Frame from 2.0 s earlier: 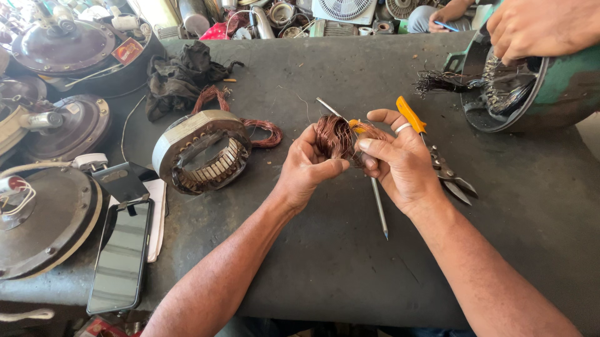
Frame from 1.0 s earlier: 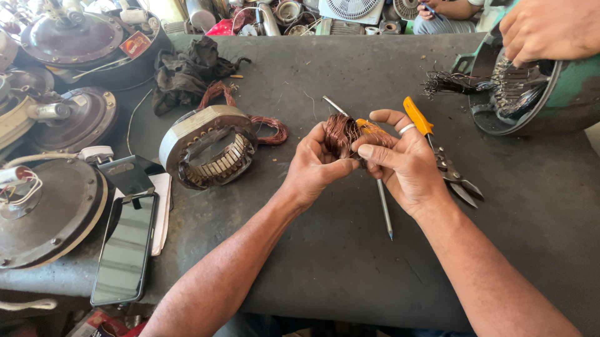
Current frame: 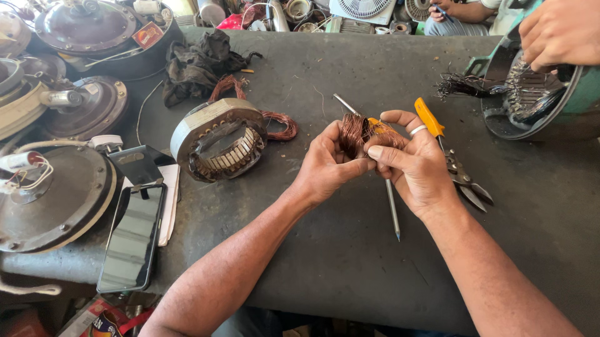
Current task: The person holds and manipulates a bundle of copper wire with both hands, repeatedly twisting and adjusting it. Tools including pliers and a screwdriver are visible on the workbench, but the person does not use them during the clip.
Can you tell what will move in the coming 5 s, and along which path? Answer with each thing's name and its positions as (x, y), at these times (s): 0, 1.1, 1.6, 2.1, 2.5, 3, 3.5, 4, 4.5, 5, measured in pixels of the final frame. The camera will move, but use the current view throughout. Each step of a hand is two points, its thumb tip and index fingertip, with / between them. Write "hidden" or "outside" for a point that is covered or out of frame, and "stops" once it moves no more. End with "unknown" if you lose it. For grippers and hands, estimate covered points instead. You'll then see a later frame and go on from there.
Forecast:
left hand: (371, 162)/(364, 136) (367, 161)/(362, 135) (365, 153)/(359, 138) (369, 157)/(365, 137) (363, 149)/(359, 140) (371, 155)/(364, 144) (351, 133)/(353, 134) (350, 138)/(351, 136) (371, 160)/(360, 131) (366, 159)/(359, 129)
right hand: (377, 149)/(386, 117) (378, 150)/(391, 116) (388, 144)/(395, 114) (384, 142)/(393, 114) (399, 131)/(397, 112) (388, 134)/(392, 116) (401, 129)/(400, 113) (403, 136)/(397, 116) (387, 148)/(395, 112) (390, 145)/(395, 112)

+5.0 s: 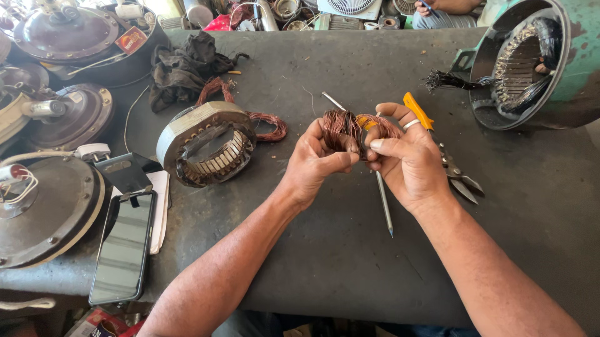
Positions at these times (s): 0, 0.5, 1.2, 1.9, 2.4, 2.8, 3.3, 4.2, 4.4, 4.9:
left hand: (354, 156)/(346, 126) (356, 161)/(349, 130) (356, 159)/(349, 132) (356, 160)/(350, 130) (357, 159)/(347, 133) (357, 160)/(348, 134) (358, 161)/(350, 133) (352, 148)/(341, 135) stops

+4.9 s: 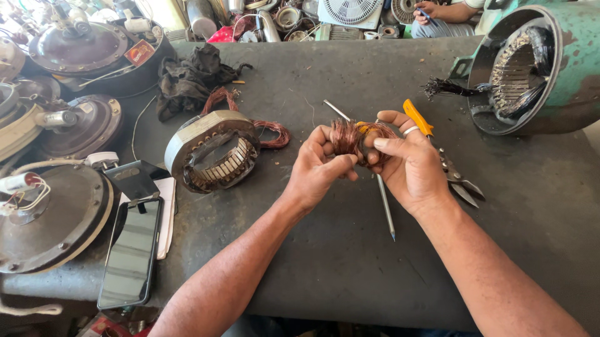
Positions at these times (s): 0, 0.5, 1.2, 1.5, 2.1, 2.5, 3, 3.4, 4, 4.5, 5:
left hand: (352, 155)/(343, 141) (353, 156)/(345, 144) (354, 153)/(342, 143) (349, 148)/(338, 141) (351, 147)/(338, 143) (351, 147)/(337, 142) (341, 144)/(335, 140) (362, 145)/(362, 144) (359, 135)/(362, 153) (355, 143)/(363, 142) (347, 134)/(352, 136)
right hand: (382, 141)/(382, 115) (381, 144)/(381, 118) (379, 135)/(381, 113) (383, 139)/(381, 117) (374, 146)/(382, 111) (375, 146)/(381, 112) (387, 148)/(383, 116) (370, 147)/(375, 113) (393, 130)/(389, 121) (383, 139)/(389, 126) (382, 137)/(375, 135)

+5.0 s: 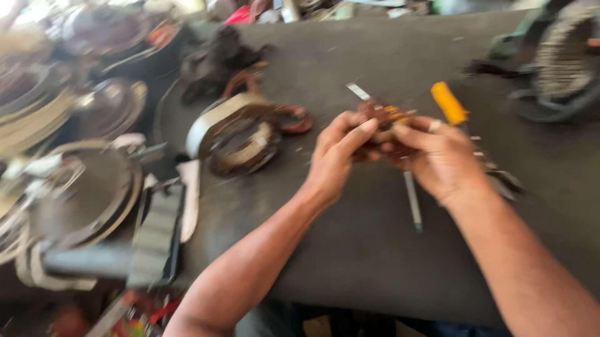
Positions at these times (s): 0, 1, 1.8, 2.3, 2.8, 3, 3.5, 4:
copper wire bundle with yellow sleeve: (383, 122) (396, 123) (385, 123) stops
left hand: (366, 125)/(372, 127) (387, 148)/(381, 144) (385, 142)/(382, 124) (367, 130)/(374, 128) (381, 150)/(382, 131) (380, 151)/(381, 133) (369, 140)/(370, 132) (371, 142)/(368, 136)
right hand: (404, 128)/(396, 126) (402, 133)/(401, 112) (403, 128)/(398, 109) (408, 127)/(396, 108) (407, 130)/(400, 109) (405, 132)/(401, 109) (414, 137)/(396, 112) (399, 133)/(399, 110)

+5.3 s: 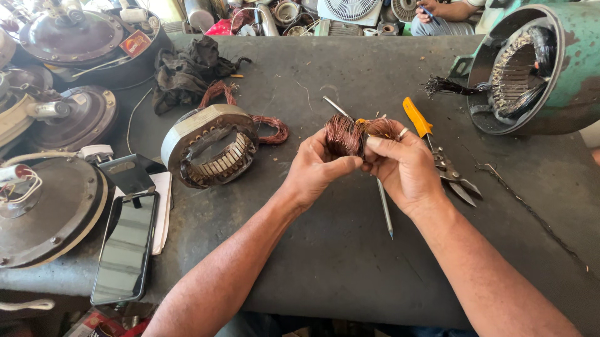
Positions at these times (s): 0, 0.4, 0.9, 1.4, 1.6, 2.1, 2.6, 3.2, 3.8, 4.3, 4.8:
left hand: (358, 160)/(356, 141) (356, 164)/(353, 140) (342, 150)/(345, 138) (355, 151)/(355, 138) (352, 141)/(354, 142) (343, 134)/(347, 144) (363, 162)/(363, 134) (365, 167)/(364, 137) (350, 156)/(357, 130) (344, 150)/(351, 127) (347, 154)/(351, 134)
right hand: (376, 138)/(374, 128) (374, 145)/(372, 127) (375, 144)/(372, 126) (372, 142)/(373, 125) (374, 136)/(370, 128) (379, 137)/(369, 129) (379, 131)/(378, 135) (375, 141)/(375, 132) (377, 139)/(375, 126) (378, 137)/(377, 125) (368, 147)/(370, 127)

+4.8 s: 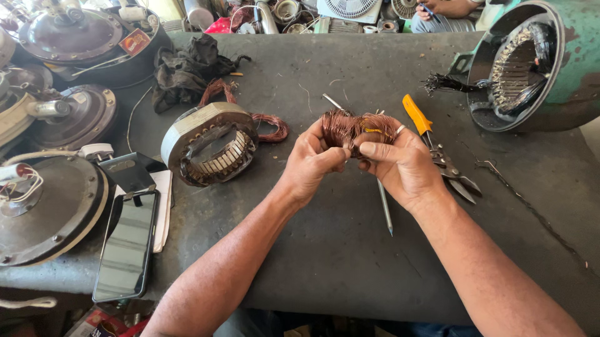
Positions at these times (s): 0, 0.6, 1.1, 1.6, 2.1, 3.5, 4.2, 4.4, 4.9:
left hand: (347, 151)/(350, 130) (348, 155)/(354, 130) (358, 156)/(355, 135) (358, 153)/(356, 130) (358, 153)/(357, 132) (357, 154)/(358, 129) (363, 156)/(359, 128) stops
right hand: (367, 144)/(370, 124) (392, 141)/(373, 125) (377, 136)/(371, 130) (374, 137)/(372, 124) (375, 142)/(370, 126) (371, 140)/(369, 125) stops

